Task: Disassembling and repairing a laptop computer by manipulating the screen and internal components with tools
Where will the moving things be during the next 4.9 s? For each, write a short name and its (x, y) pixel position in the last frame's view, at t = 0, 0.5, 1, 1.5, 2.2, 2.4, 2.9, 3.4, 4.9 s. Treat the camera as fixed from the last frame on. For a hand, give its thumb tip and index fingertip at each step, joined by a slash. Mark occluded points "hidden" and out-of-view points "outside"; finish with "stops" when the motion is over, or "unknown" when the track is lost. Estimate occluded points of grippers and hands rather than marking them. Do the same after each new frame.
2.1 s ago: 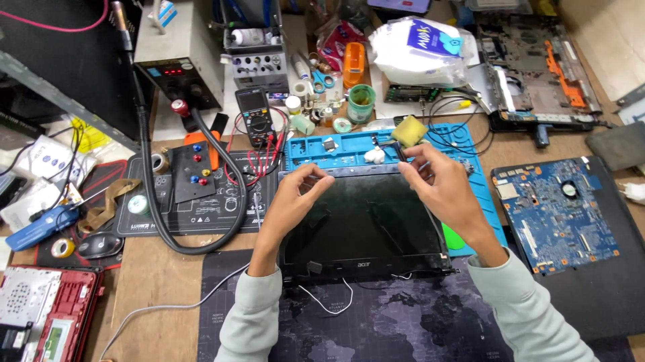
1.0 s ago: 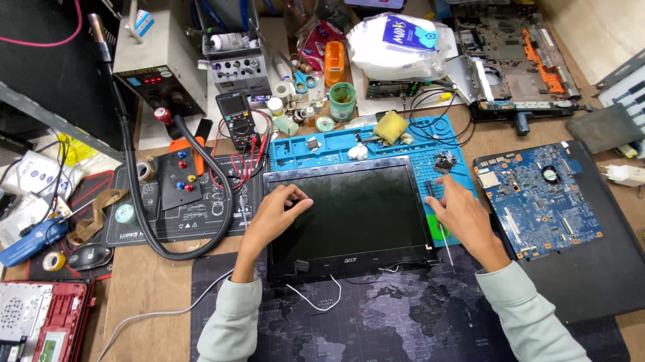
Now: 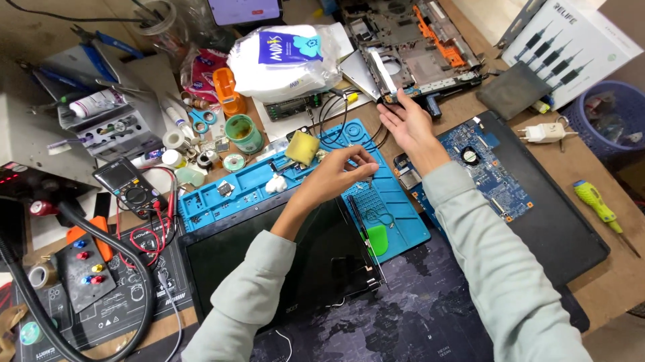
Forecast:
black Acer laptop screen assembly: (277, 259) (277, 259) (277, 259) (288, 256) (286, 290) (288, 292) (271, 281) (246, 275) outside
laptop bottom chassis with orange part: (413, 45) (421, 43) (487, 70) (490, 145) (427, 157) (418, 159) (425, 162) (425, 160) (261, 263)
left hand: (379, 169)/(377, 165) (362, 175)/(360, 170) (258, 218)/(250, 208) (259, 223)/(241, 209) (273, 245)/(247, 234) (271, 243)/(250, 234) (259, 229)/(246, 227) (233, 229)/(215, 221) outside
right hand: (399, 88)/(398, 97) (406, 77)/(406, 80) (508, 141)/(504, 132) (567, 243)/(556, 237) (542, 259)/(533, 217) (532, 261)/(516, 226) (538, 258)/(523, 234) (531, 252)/(518, 247) (352, 266)/(352, 254)

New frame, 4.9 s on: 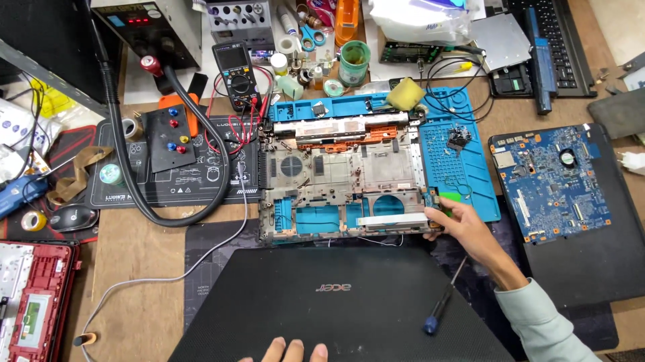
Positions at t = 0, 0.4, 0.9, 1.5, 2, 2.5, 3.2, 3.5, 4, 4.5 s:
black Acer laptop screen assembly: (341, 312) (335, 296) (334, 292) (282, 310) (245, 133) (315, 112) (317, 171) (335, 167) (363, 120) (357, 109)
laptop bottom chassis with orange part: (346, 179) (346, 181) (346, 181) (346, 181) (347, 186) (347, 188) (358, 232) (362, 235) (357, 226) (358, 220)
black precision screwdriver with blue cap: (443, 300) (443, 300) (436, 250) (370, 236) (331, 239) (340, 231) (348, 287) (364, 298) (421, 267) (436, 255)
left hand: (324, 354)/(315, 339) (316, 343)/(316, 325) (313, 342)/(312, 317) (123, 348)/(115, 338) (102, 155)/(63, 162) (243, 90)/(207, 89) (275, 148)/(251, 152) (310, 139)/(290, 140) (363, 83)/(334, 83) (359, 77)/(331, 74)
right hand: (427, 212)/(424, 204) (438, 215)/(442, 215) (453, 260)/(441, 267) (376, 235)/(383, 232) (337, 244)/(341, 227) (340, 243)/(334, 228) (356, 290)/(353, 273) (370, 301)/(363, 290) (431, 271)/(430, 267) (418, 264)/(418, 262)

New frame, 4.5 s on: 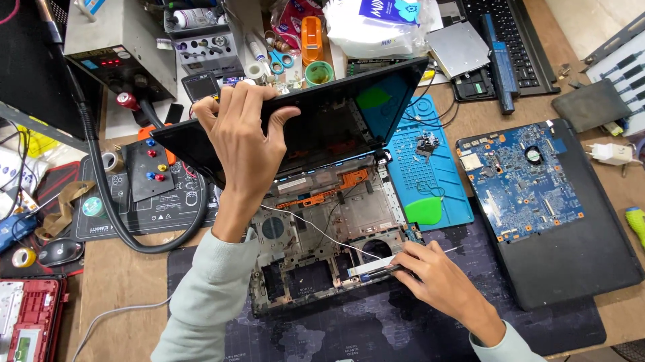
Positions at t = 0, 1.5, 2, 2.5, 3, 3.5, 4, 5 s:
black Acer laptop screen assembly: (302, 131) (299, 137) (303, 138) (292, 140) (321, 171) stops
black precision screwdriver with blue cap: (411, 261) (377, 260) (387, 251) (444, 191) (428, 6) (279, 80) (278, 79) (272, 93)
left hand: (302, 101)/(275, 101) (302, 118)/(282, 112) (304, 126)/(285, 123) (216, 157)/(207, 144) (197, 223)/(220, 197) (169, 220)/(212, 193) (249, 117)/(250, 120) (257, 140)/(259, 136)
right hand: (394, 272)/(394, 269) (383, 262)/(383, 260) (390, 253)/(388, 252) (444, 202)/(437, 185) (408, 15)/(411, 1) (279, 90)/(277, 80) (281, 86)/(273, 75) (272, 99)/(264, 90)

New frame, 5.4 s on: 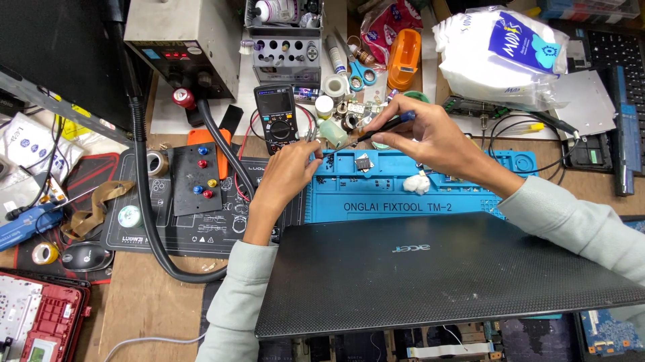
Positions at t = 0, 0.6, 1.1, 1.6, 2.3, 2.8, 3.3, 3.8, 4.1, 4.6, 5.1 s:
black Acer laptop screen assembly: (425, 271) (425, 271) (425, 271) (425, 271) (443, 263) (419, 207) stops
black precision screwdriver with blue cap: (378, 131) (389, 123) (394, 126) (417, 129) (643, 131) outside (546, 230) (546, 233) (546, 243) (537, 244) (541, 242)
left hand: (317, 161)/(320, 161) (325, 159)/(326, 159) (325, 159)/(329, 160) (344, 168)/(344, 149) (386, 351)/(373, 263) (395, 224)/(401, 218) (393, 223)/(409, 206) stops
right hand: (377, 139)/(371, 125) (387, 131)/(383, 115) (392, 133)/(389, 120) (415, 140)/(414, 122) outside outside (545, 235)/(592, 228) (521, 235)/(574, 235) (535, 237)/(592, 248) (539, 241)/(575, 243) (543, 238)/(580, 235)

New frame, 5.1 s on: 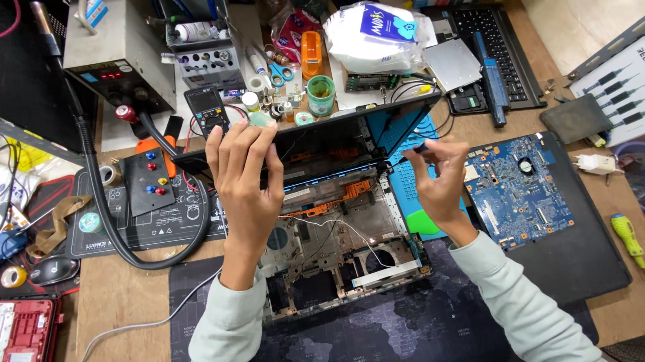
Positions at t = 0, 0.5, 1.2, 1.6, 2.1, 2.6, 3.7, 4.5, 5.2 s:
black Acer laptop screen assembly: (314, 147) (315, 146) (317, 147) (318, 145) (318, 145) (317, 143) (305, 147) (311, 163) (308, 173)
black precision screwdriver with blue cap: (410, 155) (408, 155) (402, 156) (405, 157) (407, 156) (405, 152) (400, 123) (405, 136) (389, 158)
left hand: (272, 143)/(277, 124) (271, 144)/(276, 124) (271, 145)/(276, 125) (272, 144)/(277, 124) (272, 143)/(278, 124) (272, 142)/(277, 123) (269, 147)/(275, 131) (240, 206)/(233, 184) (238, 229)/(237, 208)
right hand: (412, 152)/(431, 141) (405, 152)/(428, 143) (408, 154)/(420, 145) (399, 159)/(419, 150) (407, 153)/(425, 144) (411, 152)/(421, 143) (393, 109)/(396, 102) (405, 125)/(405, 122) (411, 149)/(376, 142)

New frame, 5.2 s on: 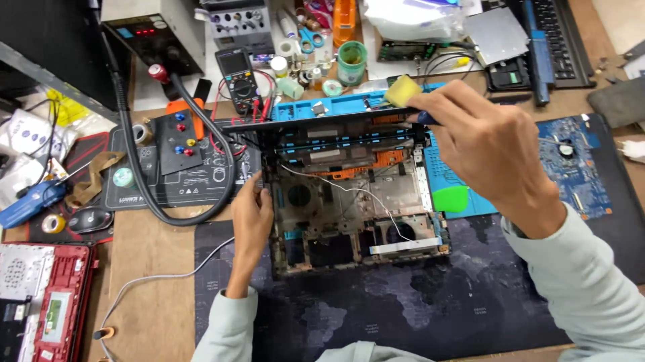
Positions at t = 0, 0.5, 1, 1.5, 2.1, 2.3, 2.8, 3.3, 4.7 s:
black Acer laptop screen assembly: (338, 134) (444, 140) (470, 159) (484, 159) stops
laptop bottom chassis with orange part: (355, 208) (402, 223) (414, 242) (405, 242) (414, 240) stops
black precision screwdriver with blue cap: (425, 119) (566, 170) (619, 224) (635, 187) (375, 137) (347, 123) (336, 117) (372, 120) (424, 146)
left hand: (262, 191)/(261, 171) (327, 161)/(334, 142) (348, 165)/(358, 152) (347, 167)/(353, 156) (307, 148)/(308, 140) (291, 134)/(292, 130) (290, 119)/(289, 116) (303, 124)/(300, 126) (355, 165)/(350, 154)
right hand: (450, 110)/(413, 101) (539, 151)/(537, 141) (550, 182)/(551, 168) (608, 168)/(583, 158) (360, 147)/(363, 131) (340, 123)/(338, 115) (329, 121)/(325, 112) (367, 123)/(375, 106) (425, 149)/(467, 121)

